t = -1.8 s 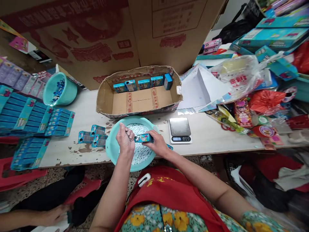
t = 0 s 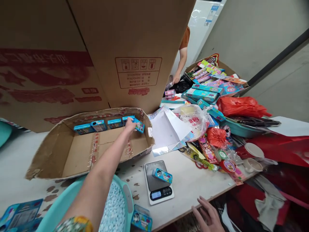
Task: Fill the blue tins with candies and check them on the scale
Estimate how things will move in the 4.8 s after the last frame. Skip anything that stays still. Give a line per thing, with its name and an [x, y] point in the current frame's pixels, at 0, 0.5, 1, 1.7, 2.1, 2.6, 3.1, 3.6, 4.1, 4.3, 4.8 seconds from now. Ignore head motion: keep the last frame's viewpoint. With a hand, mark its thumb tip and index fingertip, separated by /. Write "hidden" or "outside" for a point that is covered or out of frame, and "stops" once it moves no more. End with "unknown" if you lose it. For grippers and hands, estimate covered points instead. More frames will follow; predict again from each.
blue candy tin: [138, 125] [137, 207] outside outside outside outside outside outside outside outside [107, 230]
left hand: [138, 122]/[135, 119] [124, 206]/[127, 198] [101, 201]/[101, 196] [113, 222]/[105, 219] [90, 220]/[97, 220] outside [46, 231]/outside [49, 227]/outside outside [63, 221]/[68, 223] outside
right hand: [194, 207]/[195, 198] outside/[146, 185] outside outside outside outside outside outside outside outside outside/[106, 229]

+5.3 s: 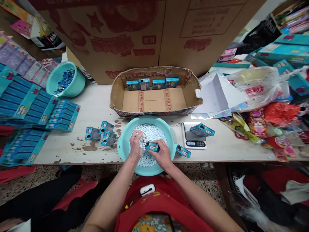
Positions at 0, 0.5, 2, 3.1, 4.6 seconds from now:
blue candy tin: [202, 131] [202, 131] [202, 131] [202, 131] [171, 137]
blue candy tin: [152, 147] [152, 142] [156, 141] [230, 146] [225, 146]
left hand: [141, 132]/[141, 134] [138, 125]/[138, 124] [144, 123]/[144, 124] [152, 141]/[143, 137] [154, 131]/[155, 131]
right hand: [150, 148]/[152, 143] [150, 146]/[152, 140] [153, 145]/[157, 138] [238, 148]/[241, 144] [172, 143]/[175, 135]

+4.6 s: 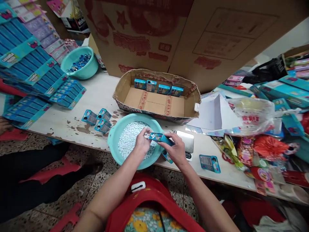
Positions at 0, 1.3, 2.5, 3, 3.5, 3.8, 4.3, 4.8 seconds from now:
blue candy tin: [160, 139] [193, 140] [194, 141] [93, 125] [93, 131] stops
blue candy tin: [210, 163] [210, 163] [210, 163] [210, 163] [213, 162] [203, 147] [200, 142] [200, 142]
left hand: [146, 129]/[148, 129] [145, 145]/[142, 141] [199, 145]/[199, 137] [99, 127]/[88, 124] [100, 136]/[85, 128] [127, 144]/[123, 136] [146, 147]/[143, 148] [141, 132]/[141, 133]
right hand: [159, 143]/[164, 136] [217, 161]/[220, 158] unknown

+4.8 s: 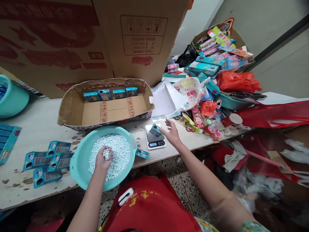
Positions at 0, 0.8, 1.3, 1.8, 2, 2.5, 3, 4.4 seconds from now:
blue candy tin: [155, 131] [118, 147] [117, 148] [119, 148] [126, 141] [158, 129] [156, 125] [156, 130]
blue candy tin: [119, 94] [119, 94] [119, 94] [119, 94] [119, 94] [119, 94] [121, 102] [125, 157]
left hand: [106, 147]/[107, 148] [90, 136]/[95, 145] [89, 135]/[98, 144] [96, 138]/[100, 146] [105, 149]/[98, 148] [119, 93]/[117, 88] [119, 105]/[116, 102] unknown
right hand: [159, 128]/[165, 119] [117, 151]/[117, 143] [115, 153]/[114, 146] [121, 150]/[119, 144] [127, 143]/[127, 136] [157, 128]/[162, 123] [153, 126]/[158, 118] [119, 162]/[121, 156]

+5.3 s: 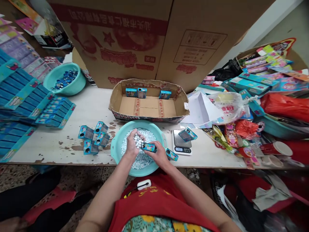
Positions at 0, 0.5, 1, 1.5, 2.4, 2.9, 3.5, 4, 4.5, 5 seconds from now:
blue candy tin: [149, 148] [149, 143] [149, 140] [154, 147] [146, 149] [147, 143] [147, 142] [152, 143] [189, 147] [208, 149]
left hand: [136, 130]/[138, 135] [140, 125]/[142, 130] [144, 124]/[145, 129] [141, 143]/[136, 141] [138, 131]/[137, 134] [138, 123]/[140, 129] [141, 123]/[143, 130] [141, 119]/[141, 127] [154, 141]/[152, 141] [156, 136]/[153, 136]
right hand: [146, 151]/[149, 144] [147, 146]/[149, 139] [147, 142]/[150, 136] [154, 148]/[157, 142] [144, 150]/[147, 144] [145, 144]/[148, 138] [146, 143]/[149, 137] [156, 145]/[159, 137] [197, 148]/[200, 143] [208, 145]/[221, 146]

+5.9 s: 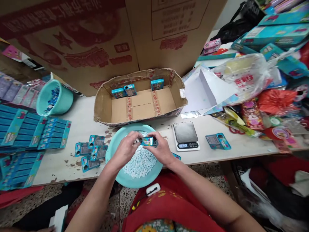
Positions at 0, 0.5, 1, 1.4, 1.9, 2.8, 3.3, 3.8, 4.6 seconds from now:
blue candy tin: [147, 141] [153, 140] [190, 130] [189, 130] [189, 130] [186, 127] [135, 143] [78, 162] [78, 162]
blue candy tin: [176, 157] [176, 157] [176, 157] [176, 157] [176, 157] [176, 157] [173, 157] [183, 150] [189, 131]
left hand: [139, 143]/[144, 139] [140, 139]/[139, 137] [143, 153]/[141, 151] [146, 148]/[145, 145] [146, 150]/[145, 146] [179, 129]/[179, 123] unknown
right hand: [144, 146]/[148, 135] [156, 145]/[162, 135] [191, 134]/[199, 128] [198, 159]/[200, 155] [192, 164]/[193, 161] [183, 166]/[188, 154] [168, 159]/[171, 153] [181, 151]/[187, 147] [204, 154]/[208, 150]

